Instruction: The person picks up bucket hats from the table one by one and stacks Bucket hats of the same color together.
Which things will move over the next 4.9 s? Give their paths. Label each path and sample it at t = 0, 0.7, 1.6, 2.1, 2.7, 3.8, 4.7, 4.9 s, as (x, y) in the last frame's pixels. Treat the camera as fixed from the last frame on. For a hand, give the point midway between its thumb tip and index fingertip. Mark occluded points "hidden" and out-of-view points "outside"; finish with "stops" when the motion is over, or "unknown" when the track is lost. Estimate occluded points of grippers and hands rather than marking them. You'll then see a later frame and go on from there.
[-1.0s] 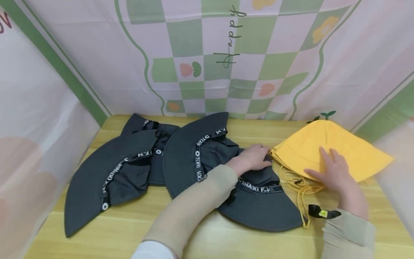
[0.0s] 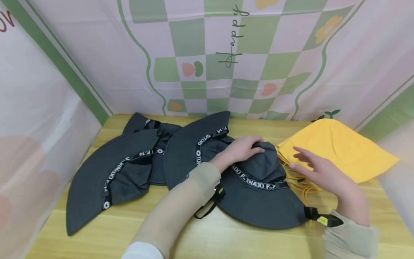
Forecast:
dark gray bucket hat with lettered band: (257, 187) (272, 171) (288, 165) (290, 164) (280, 158) (281, 181) hidden hidden
dark gray bucket hat with lettered band: (197, 152) (197, 152) (197, 150) (199, 151) (201, 157) (238, 159) stops
left hand: (274, 149) (283, 133) (250, 132) (242, 148) (245, 137) (247, 111) (231, 125) (228, 132)
right hand: (299, 156) (301, 153) (322, 152) (325, 153) (312, 148) (277, 154) (273, 160) (276, 159)

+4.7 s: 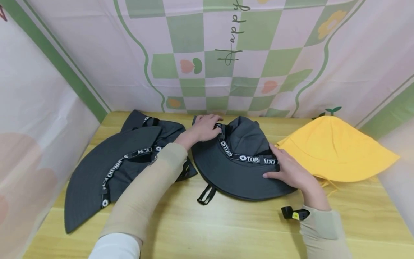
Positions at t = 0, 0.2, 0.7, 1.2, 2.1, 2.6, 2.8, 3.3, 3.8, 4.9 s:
dark gray bucket hat with lettered band: (112, 172) (112, 172) (112, 172) (112, 172) (112, 172) (112, 172) (112, 172) (109, 172) (114, 170) (160, 174)
left hand: (231, 123) (227, 129) (230, 134) (226, 130) (193, 137) (161, 156) (154, 161) (150, 167) (151, 165) (183, 135)
right hand: (273, 158) (275, 157) (285, 152) (287, 148) (270, 152) stops

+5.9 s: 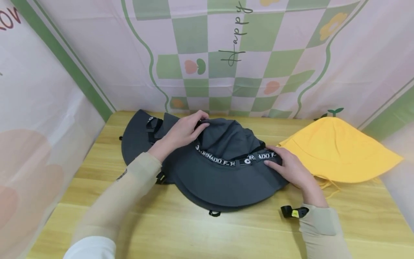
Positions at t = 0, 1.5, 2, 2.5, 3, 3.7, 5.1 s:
dark gray bucket hat with lettered band: (217, 162) (239, 160) stops
dark gray bucket hat with lettered band: (144, 140) (144, 140) (144, 140) (144, 140) (160, 150) (153, 157) (182, 161)
left hand: (218, 123) (238, 126) (226, 132) (207, 122) (190, 127) (181, 129) (196, 123)

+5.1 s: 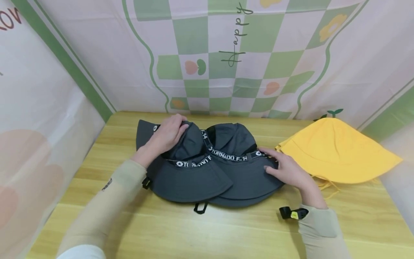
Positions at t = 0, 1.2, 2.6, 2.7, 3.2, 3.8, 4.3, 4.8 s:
dark gray bucket hat with lettered band: (183, 161) (218, 161) (218, 160) (216, 160) (193, 156) (173, 152) (161, 149) (158, 147)
left hand: (197, 123) (233, 119) (215, 146) (214, 148) (191, 150) (171, 146) (166, 145) (162, 142)
right hand: (270, 157) (260, 155) (262, 159) (264, 159) (243, 164) (218, 165) (203, 165) (197, 164)

